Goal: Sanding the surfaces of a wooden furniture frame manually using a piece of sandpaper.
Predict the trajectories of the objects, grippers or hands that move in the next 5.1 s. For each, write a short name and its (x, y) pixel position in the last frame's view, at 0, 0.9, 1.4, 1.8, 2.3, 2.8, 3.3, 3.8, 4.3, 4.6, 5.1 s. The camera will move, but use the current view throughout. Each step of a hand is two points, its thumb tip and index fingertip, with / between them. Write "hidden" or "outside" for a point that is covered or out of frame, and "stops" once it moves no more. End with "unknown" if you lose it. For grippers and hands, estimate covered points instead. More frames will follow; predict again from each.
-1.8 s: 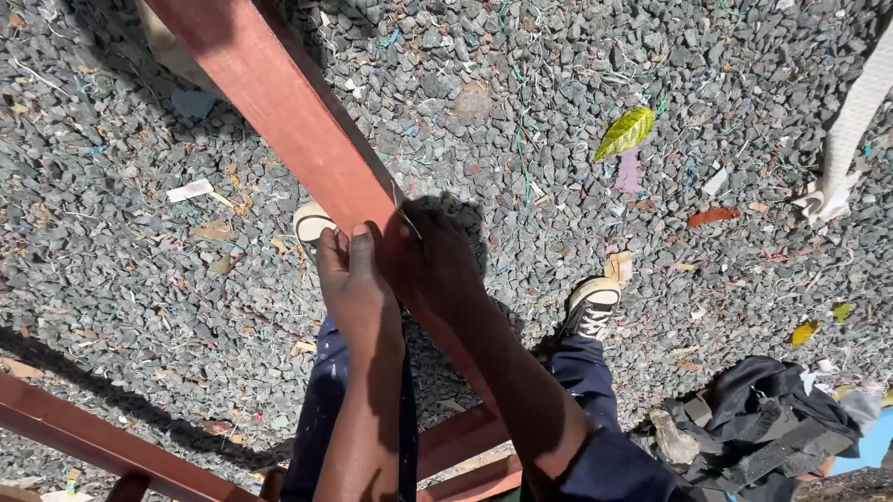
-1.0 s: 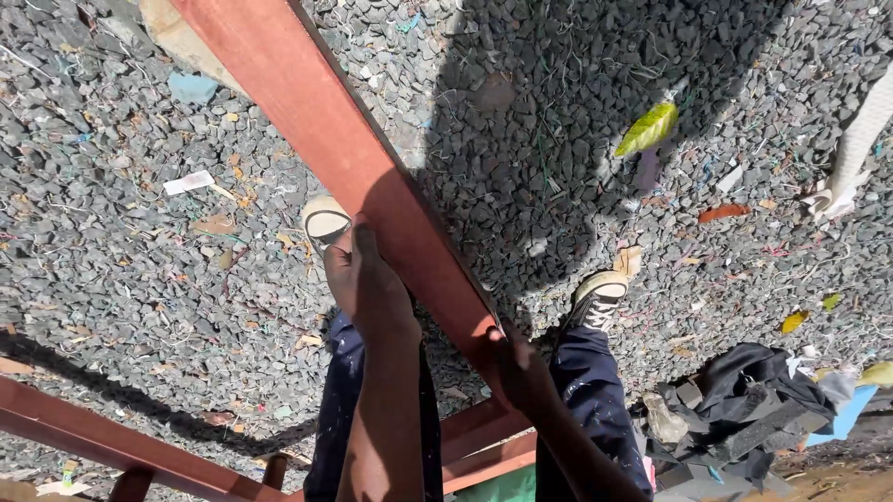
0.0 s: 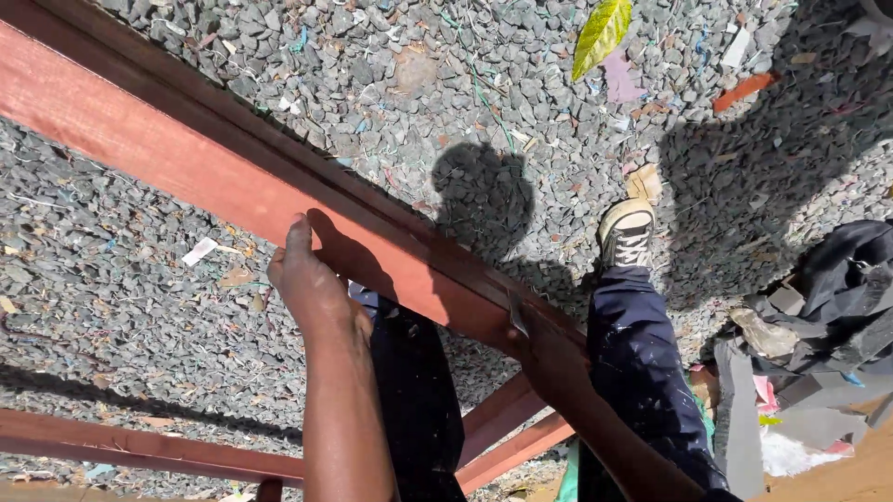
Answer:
flat grey rectangular sanding sheet: (518, 314) (513, 279) (337, 162) (412, 210) (509, 284) (350, 196) (347, 211) (391, 238) (398, 263) outside outside
left hand: (303, 215)/(291, 241) (383, 209)/(388, 206) (302, 227)/(301, 221) (294, 223)/(287, 216) (312, 225)/(305, 220) (321, 243)/(284, 247) (321, 245)/(286, 241) (253, 236)/(245, 232) (48, 181)/(106, 168) outside/(82, 143) outside/(44, 130)
right hand: (507, 327)/(516, 302) (519, 271)/(512, 267) (334, 183)/(327, 193) (416, 214)/(415, 218) (519, 285)/(519, 309) (355, 230)/(346, 194) (354, 252)/(345, 202) (380, 266)/(385, 227) (363, 271)/(394, 247) outside outside

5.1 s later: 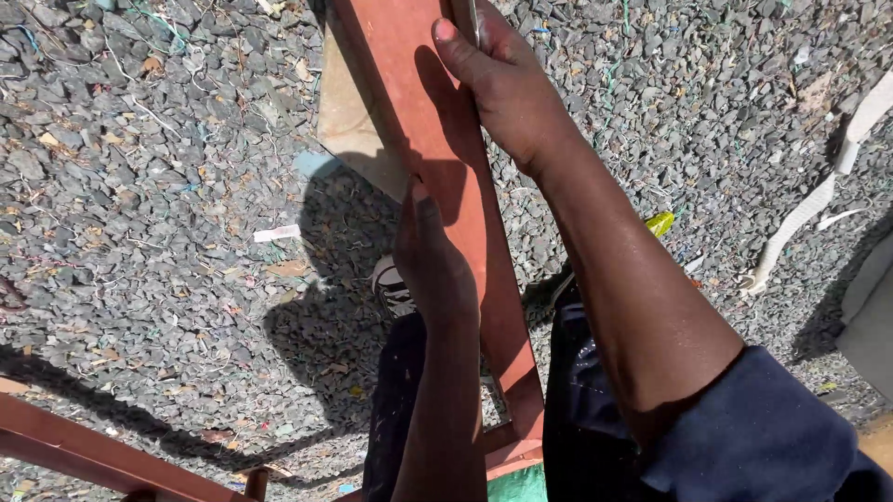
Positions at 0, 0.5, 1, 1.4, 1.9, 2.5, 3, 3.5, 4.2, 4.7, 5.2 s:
flat grey rectangular sanding sheet: (474, 22) (490, 147) (531, 258) (577, 278) (518, 272) (531, 243) (531, 280) (473, 126) (497, 292) (489, 218) (470, 58)
left hand: (419, 192)/(420, 170) (486, 163)/(442, 150) (542, 215)/(531, 190) (564, 117)/(527, 60) (433, 106)/(371, 99) (447, 113)/(378, 86) (453, 116)/(378, 92) (438, 78)/(398, 80) (492, 118)/(501, 122) (499, 79)/(506, 84) (445, 76)/(441, 80)
right hand: (437, 30)/(420, 3) (464, 193)/(451, 192) (512, 266)/(504, 213) (514, 249)/(525, 189) (526, 303)/(518, 260) (542, 265)/(521, 243) (540, 310)/(526, 279) (463, 157)/(462, 121) (504, 308)/(496, 316) (502, 235)/(480, 239) (462, 109)/(465, 68)

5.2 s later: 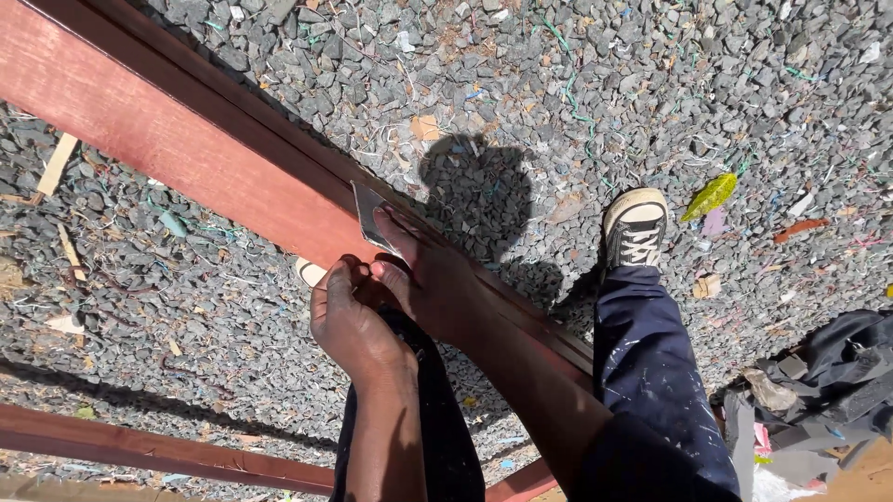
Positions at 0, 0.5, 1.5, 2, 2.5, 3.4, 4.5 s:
flat grey rectangular sanding sheet: (375, 219) (391, 222) (590, 289) (628, 296) (610, 290) (585, 276) outside
left hand: (348, 267)/(352, 261) (317, 279)/(324, 271) (556, 345)/(531, 321) (509, 279)/(463, 260) (528, 295)/(492, 271) (450, 239)/(442, 237) (325, 189)/(300, 155)
right hand: (378, 271)/(379, 220) (420, 265)/(405, 237) (616, 284)/(601, 279) (645, 284)/(626, 286) (631, 276)/(615, 277) (646, 275)/(643, 254) outside

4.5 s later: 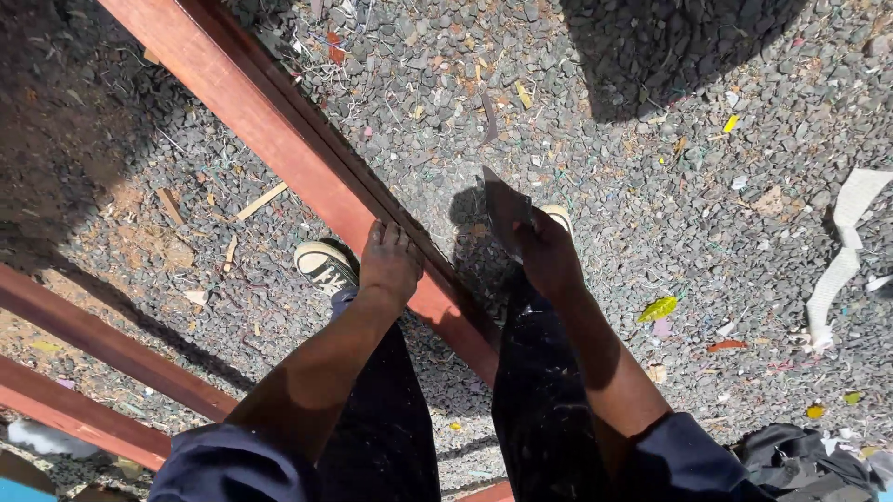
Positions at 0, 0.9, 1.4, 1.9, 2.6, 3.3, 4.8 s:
flat grey rectangular sanding sheet: (507, 213) (275, 114) (371, 223) (415, 267) (353, 197) (302, 142) (408, 234)
left hand: (421, 273)/(410, 250) (268, 185)/(279, 180) (262, 188)/(273, 185) (271, 190)/(282, 190) (233, 155)/(259, 164) (252, 157)/(271, 173) (387, 207)/(388, 234)
right hand: (514, 224)/(508, 219) (275, 153)/(289, 120) (364, 229)/(363, 235) (415, 287)/(409, 256) (362, 238)/(359, 195) (319, 195)/(319, 148) (413, 241)/(404, 245)

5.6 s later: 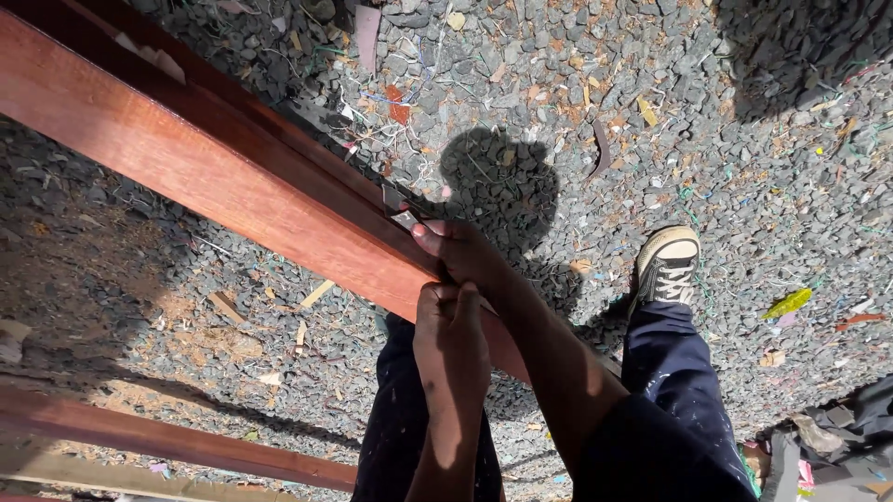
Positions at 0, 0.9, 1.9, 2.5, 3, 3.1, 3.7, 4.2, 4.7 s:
flat grey rectangular sanding sheet: (402, 209) (403, 208) (324, 209) (322, 190) (474, 291) (372, 218) (271, 197) (136, 191) (270, 204)
crumpled pink sandpaper scrap: (155, 59) (155, 59) (155, 59) (155, 59) (155, 59) (155, 59) (155, 59) (137, 83) (106, 154)
left hand: (451, 281)/(464, 315) (454, 292)/(465, 319) (398, 326)/(393, 304) (383, 335)/(378, 302) (363, 326)/(369, 300) (370, 324)/(379, 301) (216, 289)/(269, 264) (104, 111)/(136, 131) (164, 238)/(171, 220)
right hand: (416, 232)/(406, 228) (422, 229)/(410, 225) (349, 249)/(334, 203) (348, 264)/(309, 190) (457, 329)/(455, 276) (362, 272)/(356, 208) (244, 224)/(261, 173) (131, 211)/(134, 185) (253, 227)/(272, 203)

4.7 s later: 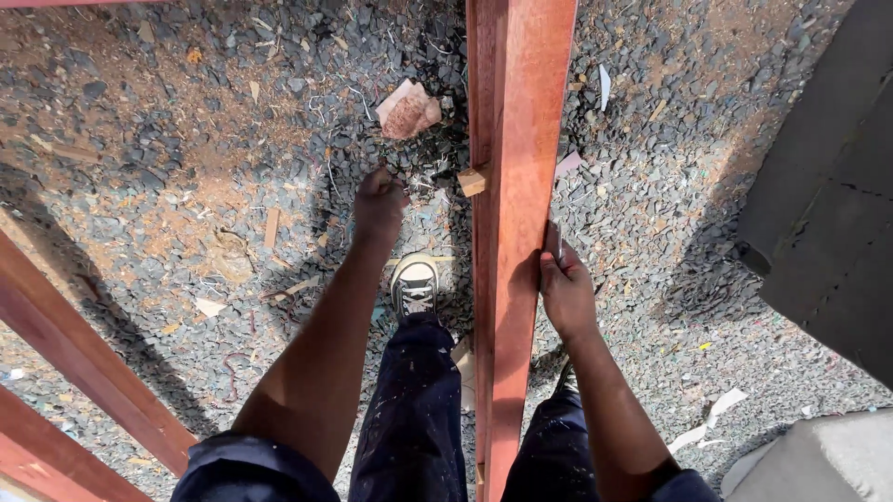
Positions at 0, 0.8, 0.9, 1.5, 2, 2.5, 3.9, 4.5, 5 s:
flat grey rectangular sanding sheet: (553, 243) (575, 268) (583, 294) (638, 414) (716, 398) (691, 501) (634, 386) (511, 118) (521, 111)
crumpled pink sandpaper scrap: (407, 110) (414, 139) (423, 181) (689, 400) (781, 495) hidden hidden hidden hidden
left hand: (398, 185)/(387, 169) (422, 159)/(407, 147) (415, 188)/(389, 175) (668, 376)/(633, 365) (713, 397)/(708, 402) (708, 484)/(700, 482) (625, 346)/(630, 361) (507, 112)/(531, 117) (508, 93)/(530, 107)
right hand: (542, 249)/(535, 236) (580, 281)/(575, 258) (585, 305)/(579, 282) (665, 435)/(657, 414) (747, 484)/(756, 474) outside (620, 397)/(605, 369) (573, 76)/(594, 25) (577, 25)/outside

